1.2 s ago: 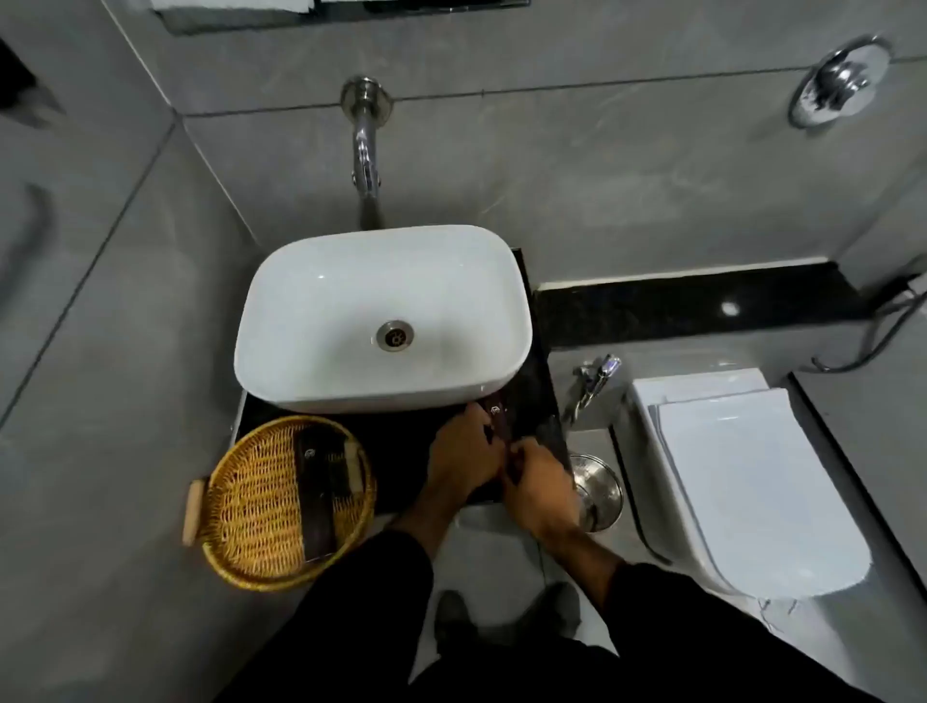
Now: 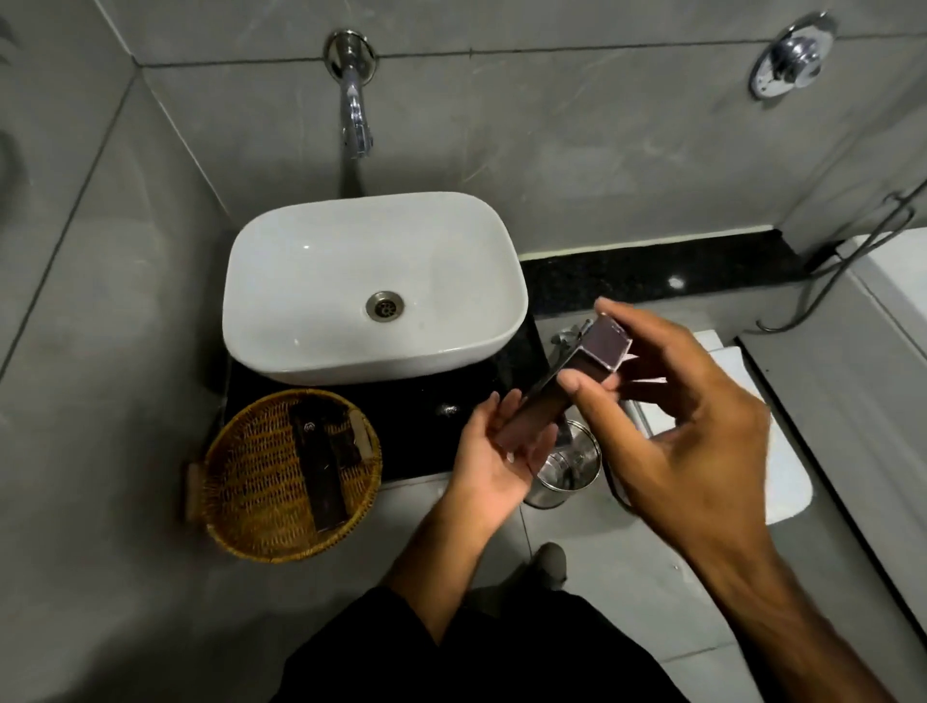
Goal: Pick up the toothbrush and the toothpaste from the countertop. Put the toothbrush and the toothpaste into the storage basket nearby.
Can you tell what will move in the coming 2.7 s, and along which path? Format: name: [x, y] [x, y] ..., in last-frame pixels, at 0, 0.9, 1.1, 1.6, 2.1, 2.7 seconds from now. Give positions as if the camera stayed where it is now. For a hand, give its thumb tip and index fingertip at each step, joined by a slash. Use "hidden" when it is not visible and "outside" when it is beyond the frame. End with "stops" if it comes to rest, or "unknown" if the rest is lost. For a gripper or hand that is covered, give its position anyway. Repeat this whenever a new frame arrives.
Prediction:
long dark brown cardboard box: [562, 384] [749, 409] [721, 464] [628, 403] [612, 392] hidden
white toothbrush and small toothpaste tube: hidden [493, 393] [497, 400] [502, 428] [543, 466] [336, 474]
left hand: [506, 395]/[526, 394] [481, 372]/[483, 390] [487, 374]/[493, 391] [479, 385]/[486, 405] [539, 389]/[520, 412] [315, 462]/[339, 450]
right hand: [568, 380]/[603, 301] [657, 453]/[666, 436] [632, 473]/[645, 449] [626, 429]/[648, 407] [523, 408]/[512, 431] [331, 468]/[329, 468]

